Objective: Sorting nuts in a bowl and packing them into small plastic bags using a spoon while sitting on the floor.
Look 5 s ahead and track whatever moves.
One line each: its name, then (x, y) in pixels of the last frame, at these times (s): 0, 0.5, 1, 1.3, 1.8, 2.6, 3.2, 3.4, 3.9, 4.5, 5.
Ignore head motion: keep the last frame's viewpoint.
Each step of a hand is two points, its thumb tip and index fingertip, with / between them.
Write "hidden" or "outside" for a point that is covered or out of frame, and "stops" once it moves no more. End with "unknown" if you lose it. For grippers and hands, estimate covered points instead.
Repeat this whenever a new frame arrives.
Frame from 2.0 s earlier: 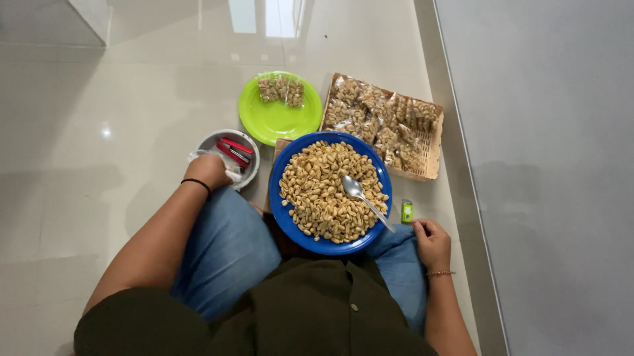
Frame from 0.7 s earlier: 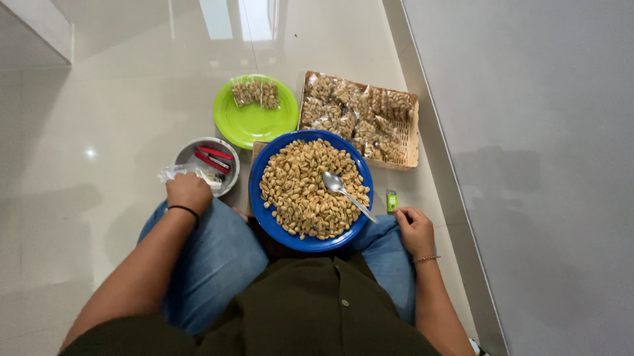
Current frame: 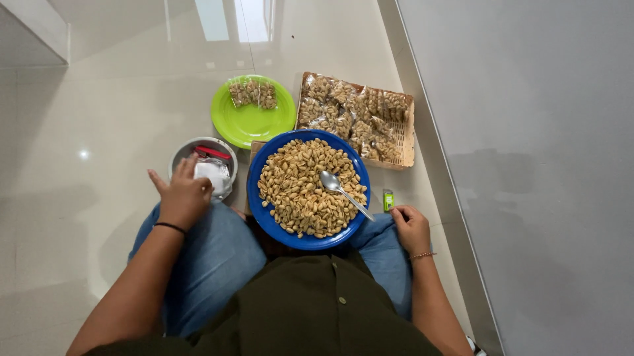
small clear plastic bag: hidden (268, 153) (324, 174) (333, 183) (332, 193) (324, 188) (322, 187) (322, 187) (321, 181) (324, 197) (321, 199)
left hand: (207, 187)/(208, 188) (265, 143)/(269, 141) (315, 173)/(317, 169) (325, 181)/(324, 178) (332, 200)/(325, 203) (319, 194)/(312, 200) (319, 190)/(312, 196) (319, 191)/(313, 197) (317, 189)/(312, 192) (325, 210)/(331, 176) (325, 200)/(321, 191)
right hand: (392, 208)/(390, 210) (405, 197)/(402, 189) (353, 178)/(349, 179) (344, 187)/(351, 192) (336, 198)/(342, 200) (329, 198)/(323, 189) (329, 196)/(324, 193) (328, 195)/(324, 195) (330, 193)/(324, 189) (326, 199)/(325, 196) (321, 205)/(322, 198)

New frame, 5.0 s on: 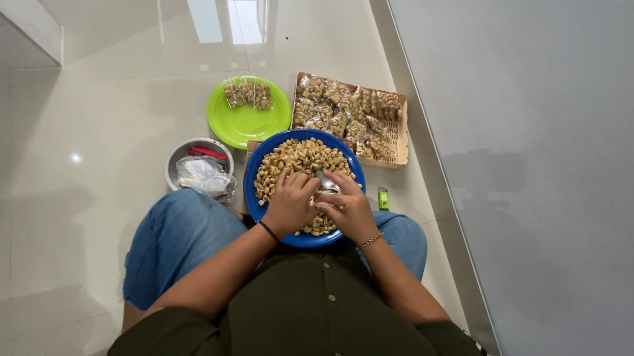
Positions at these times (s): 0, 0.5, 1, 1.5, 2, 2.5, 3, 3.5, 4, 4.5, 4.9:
metal spoon: (332, 188) (332, 188) (332, 188) (343, 181) (349, 169) (343, 179) (352, 171) (331, 170) (296, 169) (293, 175) (296, 179)
small clear plastic bag: (317, 197) (318, 194) (290, 172) (286, 175) (279, 175) (281, 176) (294, 174) (296, 179) (298, 179) (298, 181) (301, 186)
left hand: (321, 198)/(317, 189) (323, 194)/(317, 196) (302, 169)/(294, 170) (297, 175)/(289, 175) (291, 175)/(283, 173) (293, 176)/(282, 176) (297, 179)/(290, 177) (295, 186)/(295, 177) (306, 184)/(299, 172) (310, 193)/(299, 178) (310, 197)/(315, 184)
right hand: (317, 203)/(317, 195) (319, 199)/(315, 199) (354, 201)/(363, 185) (363, 187)/(364, 181) (373, 165)/(370, 166) (365, 173)/(361, 172) (382, 165)/(377, 164) (358, 162)/(352, 159) (316, 165)/(310, 160) (317, 172)/(308, 169) (323, 178)/(311, 177)

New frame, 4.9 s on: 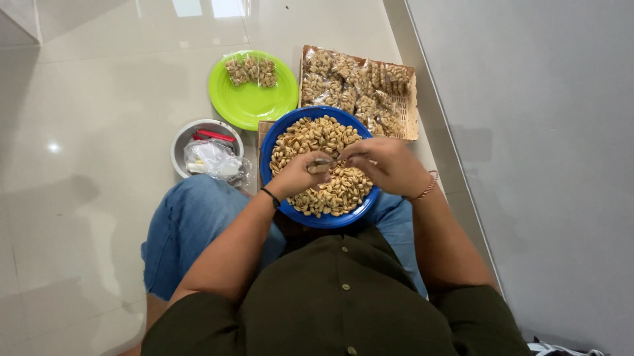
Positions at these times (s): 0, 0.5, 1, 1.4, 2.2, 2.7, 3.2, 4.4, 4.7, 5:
metal spoon: (342, 159) (384, 145) (357, 158) (381, 145) (350, 158) (359, 160) (376, 150) (361, 170) (353, 173) (347, 161)
small clear plastic bag: (319, 166) (312, 162) (307, 160) (309, 159) (316, 162) (310, 155) (311, 159) (311, 155) (314, 157) (324, 163)
left hand: (330, 177)/(332, 163) (325, 173)/(324, 155) (314, 163)/(317, 151) (315, 164)/(316, 150) (320, 168)/(324, 150) (319, 158)/(318, 146) (321, 164)/(321, 149) (320, 162)/(319, 148) (324, 164)/(323, 155) (330, 174)/(330, 163)
right hand: (352, 157)/(340, 156) (404, 138)/(397, 137) (374, 152)/(366, 149) (406, 139)/(399, 136) (365, 164)/(356, 157) (376, 156)/(370, 153) (402, 146)/(396, 144) (381, 180)/(380, 172) (374, 182)/(376, 176) (337, 167)/(339, 146)

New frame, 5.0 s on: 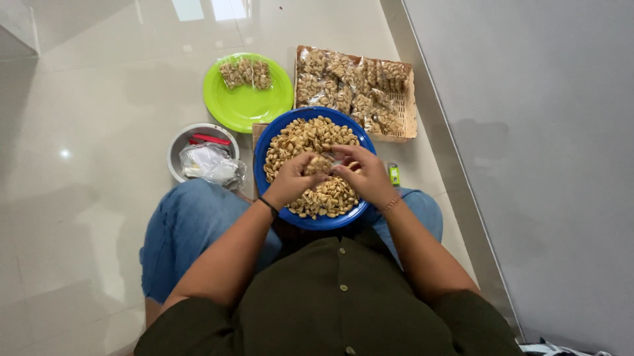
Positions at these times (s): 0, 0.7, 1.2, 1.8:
right hand: (332, 168)/(333, 147) (335, 160)/(336, 153) (322, 173)/(326, 158) (324, 175)/(327, 170)

